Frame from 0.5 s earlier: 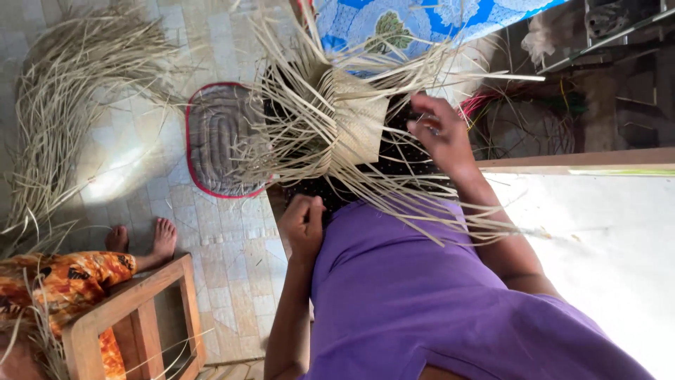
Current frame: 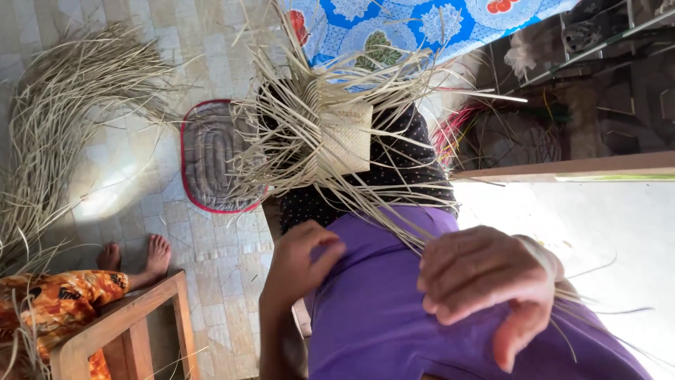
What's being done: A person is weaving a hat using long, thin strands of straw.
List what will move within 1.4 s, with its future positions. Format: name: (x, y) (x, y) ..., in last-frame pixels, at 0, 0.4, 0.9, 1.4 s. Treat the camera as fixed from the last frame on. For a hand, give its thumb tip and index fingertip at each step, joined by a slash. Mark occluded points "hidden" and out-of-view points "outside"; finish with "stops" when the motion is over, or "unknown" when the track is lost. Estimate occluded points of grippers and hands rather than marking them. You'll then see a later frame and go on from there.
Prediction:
left hand: (343, 257)/(336, 241) (414, 370)/(425, 352) (418, 364)/(422, 322) (425, 366)/(424, 325)
right hand: (496, 365)/(440, 320) outside/(425, 373) outside outside

